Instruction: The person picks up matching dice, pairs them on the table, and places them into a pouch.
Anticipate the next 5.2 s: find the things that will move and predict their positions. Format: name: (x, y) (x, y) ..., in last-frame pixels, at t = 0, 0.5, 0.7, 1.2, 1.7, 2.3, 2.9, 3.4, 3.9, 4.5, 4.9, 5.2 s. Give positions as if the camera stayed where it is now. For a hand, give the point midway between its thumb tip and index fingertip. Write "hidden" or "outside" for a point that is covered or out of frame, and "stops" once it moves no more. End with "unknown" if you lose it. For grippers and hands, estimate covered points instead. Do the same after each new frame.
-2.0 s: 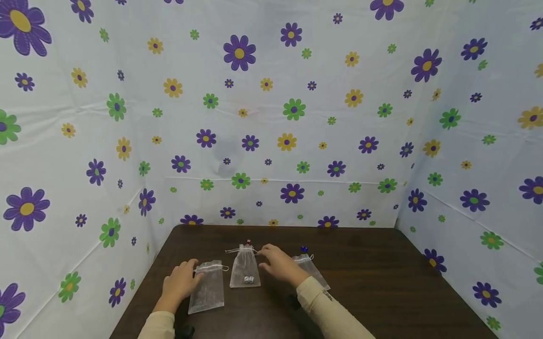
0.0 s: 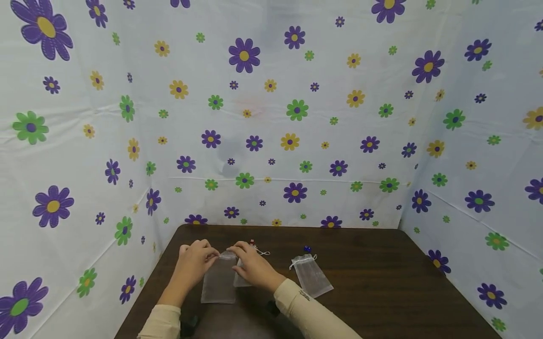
sheer white drawstring pouch: (220, 279) (217, 283) (220, 275) (223, 261) (221, 276) stops
left hand: (215, 261) (218, 261) (219, 260) (216, 264) (209, 286) (213, 287) (212, 288) stops
right hand: (228, 262) (228, 272) (229, 268) (232, 260) (229, 285) (231, 288) (280, 245) (310, 253) (307, 253) stops

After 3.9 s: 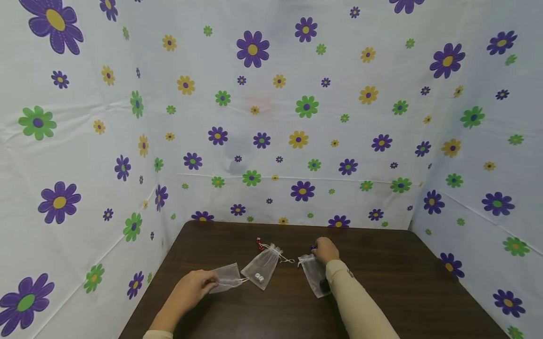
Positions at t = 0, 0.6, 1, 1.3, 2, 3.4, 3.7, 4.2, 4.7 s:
right hand: (314, 253) (312, 253) (311, 253) (310, 253) (312, 252) (307, 251) (308, 251) (308, 252) (306, 246)

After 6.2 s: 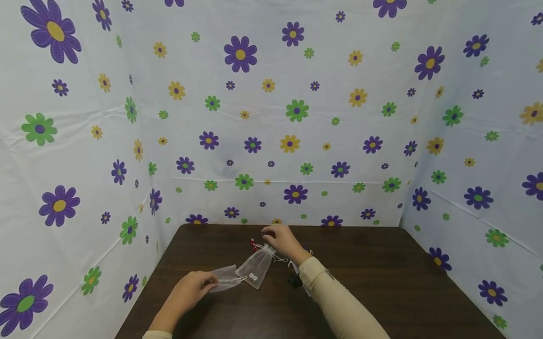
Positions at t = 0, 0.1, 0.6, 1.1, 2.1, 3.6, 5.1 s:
blue die: (264, 235) (261, 236) (248, 238) (235, 246) (233, 290) (230, 289) (229, 289)
right hand: (261, 237) (258, 238) (244, 242) (232, 251) (234, 265) (298, 245) (305, 251)

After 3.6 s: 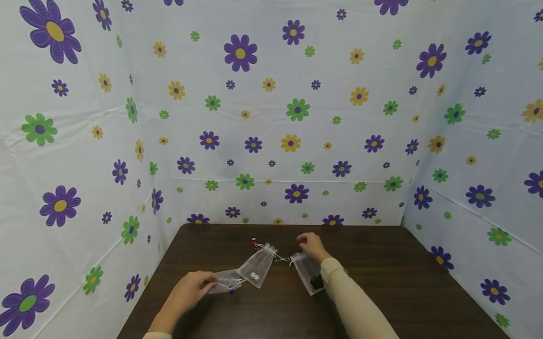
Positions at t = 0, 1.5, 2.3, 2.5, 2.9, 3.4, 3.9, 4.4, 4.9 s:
blue die: hidden (307, 247) (307, 247) (305, 246) (304, 243) (297, 236) (280, 230) (257, 232) (232, 248)
right hand: (299, 245) (306, 250) (307, 251) (306, 250) (303, 246) (296, 239) (277, 234) (253, 235) (228, 251)

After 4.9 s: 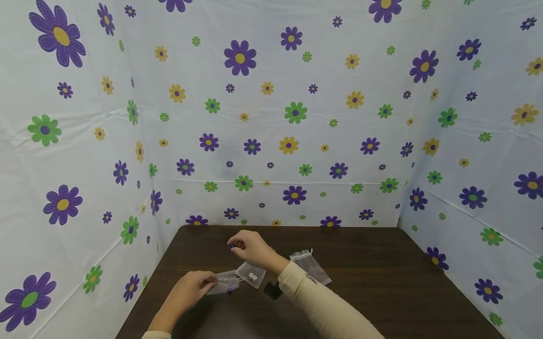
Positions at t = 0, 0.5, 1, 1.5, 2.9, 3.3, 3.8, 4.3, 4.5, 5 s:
blue die: (230, 292) (230, 289) (229, 288) (223, 286) (222, 302) stops
blue die: (232, 247) (225, 289) (225, 289) (219, 287) (218, 303) stops
left hand: (214, 287) (215, 286) (213, 280) (206, 266) (198, 266) stops
right hand: (227, 251) (225, 265) (229, 285) (226, 266) (230, 263) (231, 262) (234, 262) stops

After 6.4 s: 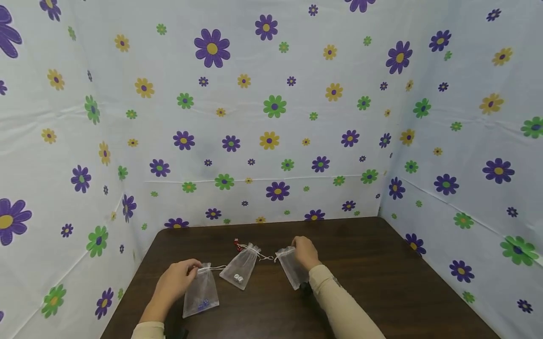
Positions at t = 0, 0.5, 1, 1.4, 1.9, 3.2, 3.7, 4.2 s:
sheer white drawstring pouch: (293, 267) (293, 267) (284, 261) (274, 259) (270, 255) (272, 268) (271, 269) (270, 273)
left hand: (196, 272) (222, 273) (250, 275) (261, 267) (260, 263) (257, 280) (262, 269) (262, 275)
right hand: (295, 250) (300, 263) (293, 257) (283, 259) (281, 261) (284, 280) (282, 281) (280, 284)

